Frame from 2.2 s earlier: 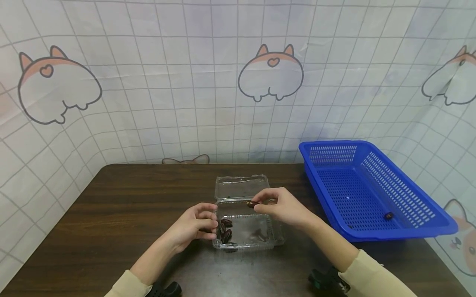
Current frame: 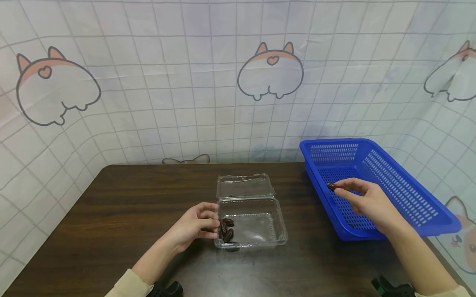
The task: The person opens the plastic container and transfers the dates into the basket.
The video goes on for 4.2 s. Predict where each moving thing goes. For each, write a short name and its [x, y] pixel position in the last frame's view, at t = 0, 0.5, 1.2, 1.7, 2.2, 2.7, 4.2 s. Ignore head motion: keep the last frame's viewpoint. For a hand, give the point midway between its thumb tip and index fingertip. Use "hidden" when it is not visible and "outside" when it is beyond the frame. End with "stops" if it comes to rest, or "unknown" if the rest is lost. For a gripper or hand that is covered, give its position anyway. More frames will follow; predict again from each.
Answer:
dark red date: [332, 187] [342, 190] [344, 195] [345, 198] hidden hidden hidden
right hand: [330, 186] [339, 188] [342, 192] [342, 194] [341, 191] [318, 188] [243, 215]

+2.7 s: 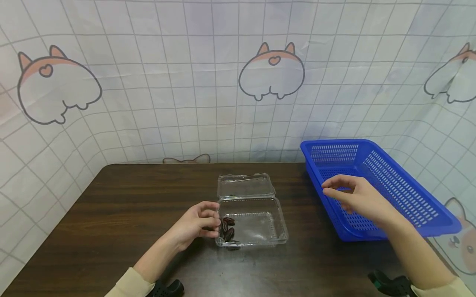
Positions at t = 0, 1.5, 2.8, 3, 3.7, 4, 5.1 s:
dark red date: [229, 221] [229, 221] [231, 221] [231, 221] [234, 222] [236, 222] [260, 205]
right hand: [319, 188] [244, 215] [231, 218] [231, 220] [234, 220] [235, 220] [258, 204]

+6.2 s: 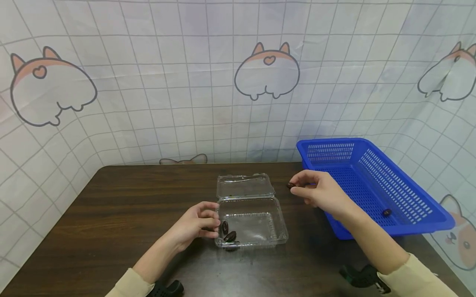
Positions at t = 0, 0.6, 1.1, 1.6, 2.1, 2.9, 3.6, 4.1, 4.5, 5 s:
dark red date: [292, 186] [309, 179] [324, 180] [335, 187] [343, 194] [346, 216] stops
right hand: [288, 186] [305, 179] [320, 179] [330, 185] [339, 190] [323, 185] [287, 189] [266, 196] [254, 204] [245, 212]

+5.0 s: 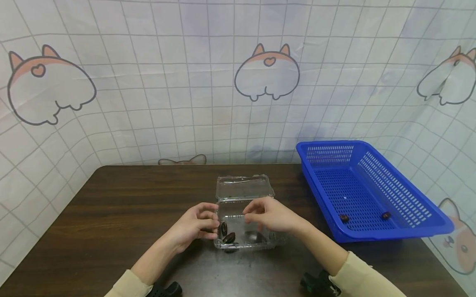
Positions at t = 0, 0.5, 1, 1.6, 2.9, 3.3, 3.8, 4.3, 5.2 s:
dark red date: [224, 229] [224, 229] [224, 229] [225, 228] [231, 224] [239, 221] [251, 217] [260, 213] [287, 198]
right hand: [243, 213] [235, 218] [228, 223] [223, 225] [229, 219] [237, 217] [249, 213] [259, 210] [283, 196]

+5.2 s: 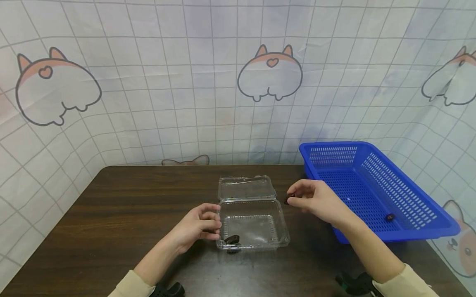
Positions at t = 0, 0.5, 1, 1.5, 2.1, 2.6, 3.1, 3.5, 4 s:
dark red date: [290, 199] [320, 190] [336, 196] [339, 199] hidden hidden hidden hidden hidden
right hand: [286, 196] [314, 186] [329, 191] [333, 194] [303, 193] [267, 211] [246, 223] [236, 229] [233, 232]

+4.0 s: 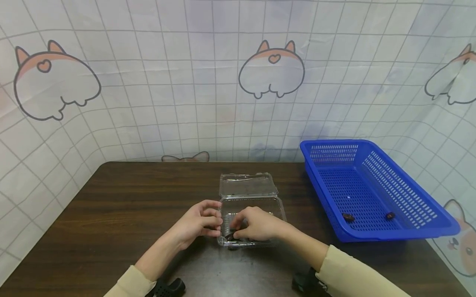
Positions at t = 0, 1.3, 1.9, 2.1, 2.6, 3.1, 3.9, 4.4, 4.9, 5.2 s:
dark red date: [232, 236] [235, 226] [241, 214] [243, 209] [253, 202] [259, 196] [272, 190] [285, 186] [301, 184] [312, 181]
right hand: [232, 229] [234, 223] [241, 211] [244, 206] [253, 199] [260, 193] [274, 188] [287, 184] [302, 181] [312, 181]

